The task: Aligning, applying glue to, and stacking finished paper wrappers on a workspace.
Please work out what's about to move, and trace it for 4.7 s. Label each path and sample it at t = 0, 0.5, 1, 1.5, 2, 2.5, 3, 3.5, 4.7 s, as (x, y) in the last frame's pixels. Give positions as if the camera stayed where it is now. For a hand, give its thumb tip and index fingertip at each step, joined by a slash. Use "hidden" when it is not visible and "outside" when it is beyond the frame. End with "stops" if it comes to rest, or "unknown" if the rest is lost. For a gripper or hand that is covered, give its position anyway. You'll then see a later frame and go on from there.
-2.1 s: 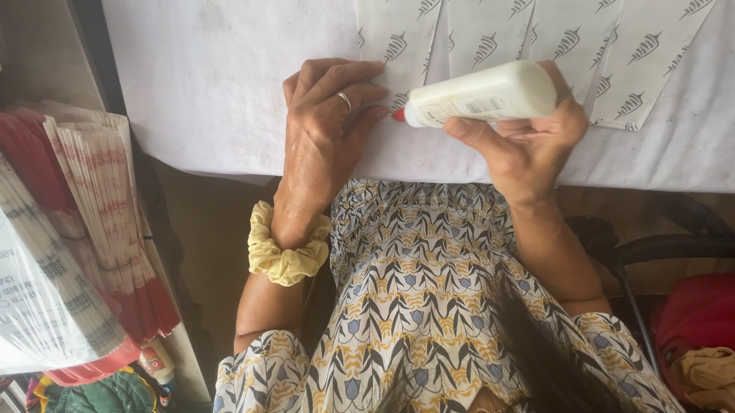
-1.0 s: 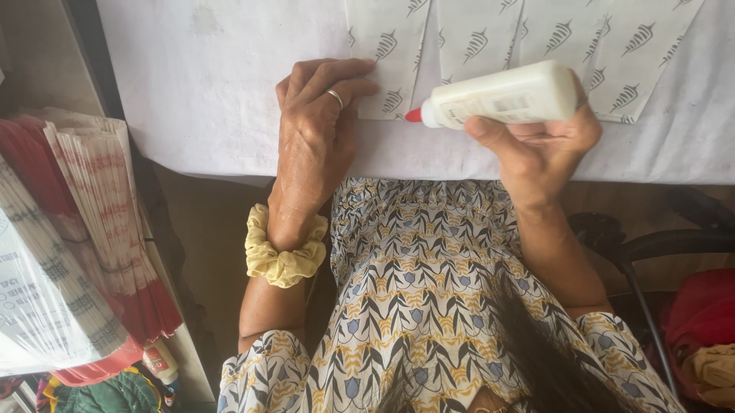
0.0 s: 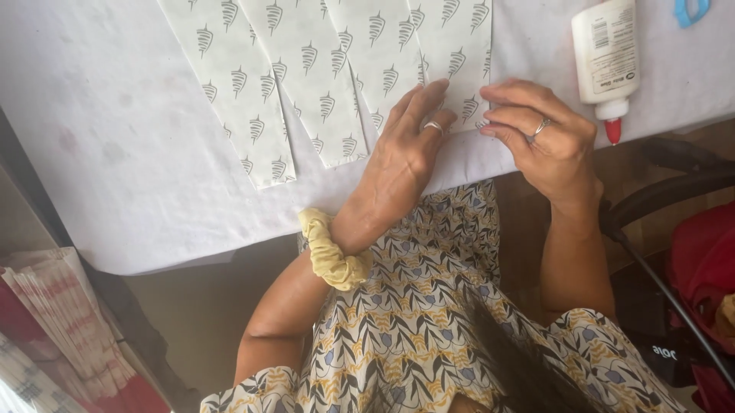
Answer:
left hand: (441, 131)/(446, 114) (439, 124)/(440, 132) (433, 117)/(441, 113) (456, 115)/(441, 105) (430, 132)/(447, 105) (377, 146)/(380, 138) (369, 141)/(380, 140) (372, 130)/(372, 133) (371, 149)/(376, 131)
right hand: (479, 121)/(486, 117) (481, 114)/(484, 119) (464, 110)/(490, 96) (475, 102)/(491, 96) (486, 99)/(487, 93) (414, 139)/(417, 131) (415, 131)/(417, 132) (404, 123)/(418, 117) (416, 118)/(409, 113)

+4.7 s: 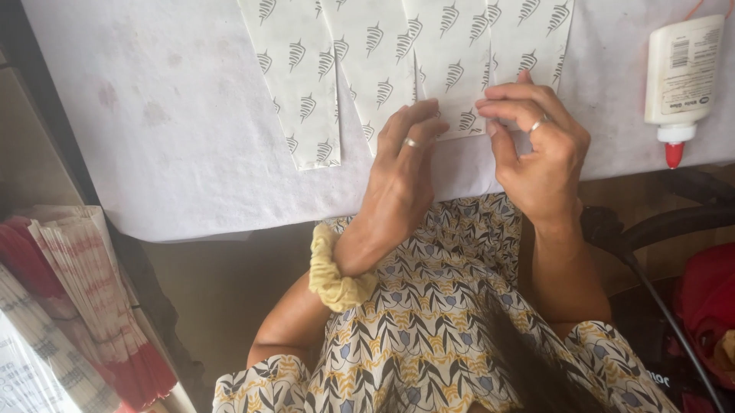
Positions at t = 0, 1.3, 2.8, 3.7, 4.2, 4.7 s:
leaf-print paper wrapper: (296, 69) (296, 69) (296, 69) (302, 96) stops
left hand: (426, 142)/(438, 124) (366, 140)/(363, 144) (296, 177)/(283, 156) (291, 160)/(289, 166) (291, 158)/(268, 153) (307, 151)/(267, 143)
right hand: (482, 115)/(477, 109) (406, 130)/(412, 132) (326, 173)/(324, 153) (333, 147)/(334, 158) (309, 156)/(318, 140) (325, 150)/(319, 143)

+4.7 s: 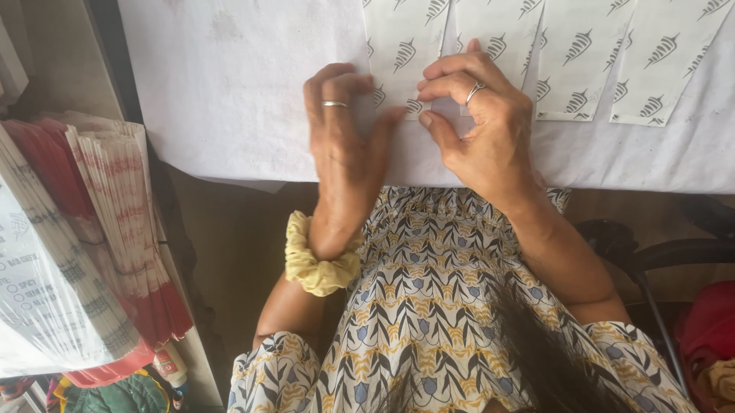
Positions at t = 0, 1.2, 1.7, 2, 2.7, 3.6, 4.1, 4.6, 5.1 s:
leaf-print paper wrapper: (403, 40) (406, 14) (405, 11) (405, 11) outside hidden hidden hidden hidden
leaf-print paper wrapper: (666, 41) (666, 41) (666, 41) (666, 41) (658, 5) outside outside outside outside
left hand: (400, 104)/(365, 86) (378, 101)/(371, 94) (451, 165)/(463, 160) (394, 158)/(424, 162) (439, 12)/outside (523, 204)/(554, 152) (494, 89)/(503, 18) (603, 25)/outside (598, 44)/outside
right hand: (419, 108)/(421, 97) (441, 110)/(428, 103) (498, 171)/(495, 163) (551, 174)/(552, 174) (570, 66)/outside (547, 204)/(572, 159) (724, 107)/(729, 79) (568, 26)/outside (613, 12)/outside

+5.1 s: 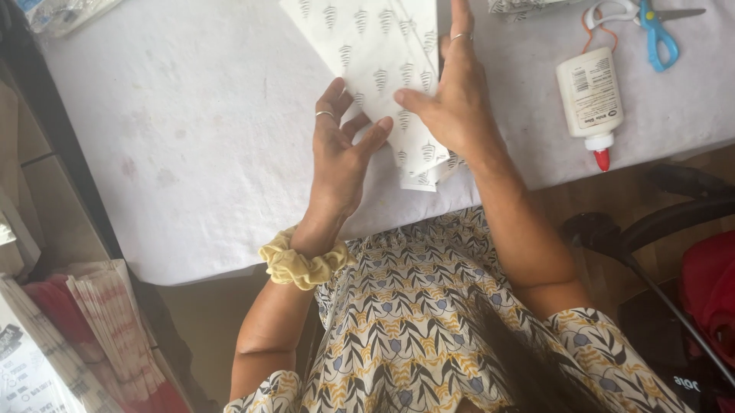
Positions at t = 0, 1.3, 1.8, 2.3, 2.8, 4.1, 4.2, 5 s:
leaf-print paper wrapper: (385, 71) (405, 115) (408, 114) (405, 115) (404, 110) (347, 98) stops
left hand: (385, 119)/(341, 82) (338, 114)/(307, 67) (341, 117)/(312, 78) (348, 118)/(314, 66) (345, 112)/(319, 71) (402, 217)/(397, 225) (379, 217)/(376, 227) (381, 114)/(359, 44)
right hand: (398, 92)/outside (582, 101)/(551, 70) (550, 117)/(570, 102) (542, 113)/(574, 97) (501, 134)/(552, 82) (501, 191)/(505, 187) (515, 181)/(520, 183) (391, 148)/(415, 46)

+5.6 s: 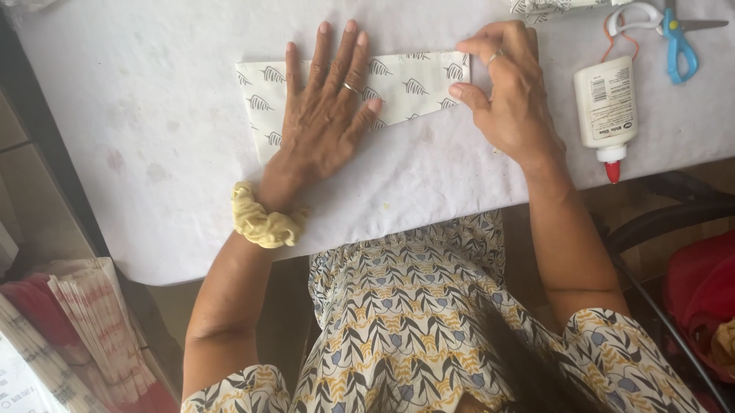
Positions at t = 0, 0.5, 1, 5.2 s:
leaf-print paper wrapper: (356, 94) (365, 85) (399, 84) hidden
bundle of printed paper wrappers: (557, 7) (557, 7) (557, 7) (594, 63)
left hand: (381, 102)/(365, 34) (284, 80)/(257, 30) (324, 96)/(303, 61) (385, 127)/(367, 102)
right hand: (449, 90)/(462, 49) (473, 80)/(480, 69) (490, 92)/(504, 79) outside

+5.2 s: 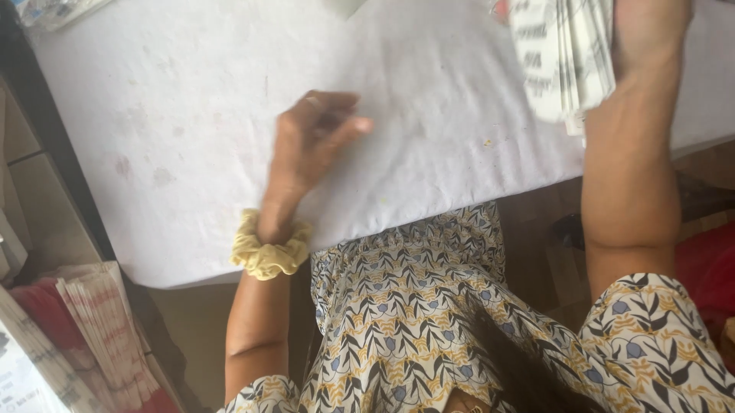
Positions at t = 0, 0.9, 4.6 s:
bundle of printed paper wrappers: (563, 48) (350, 108) (287, 22)
red rubber band: hidden (367, 158) (626, 34)
left hand: (374, 122)/(357, 99) (348, 93)/(333, 70) (434, 100)/(425, 102)
right hand: outside (399, 144)/(415, 150) unknown

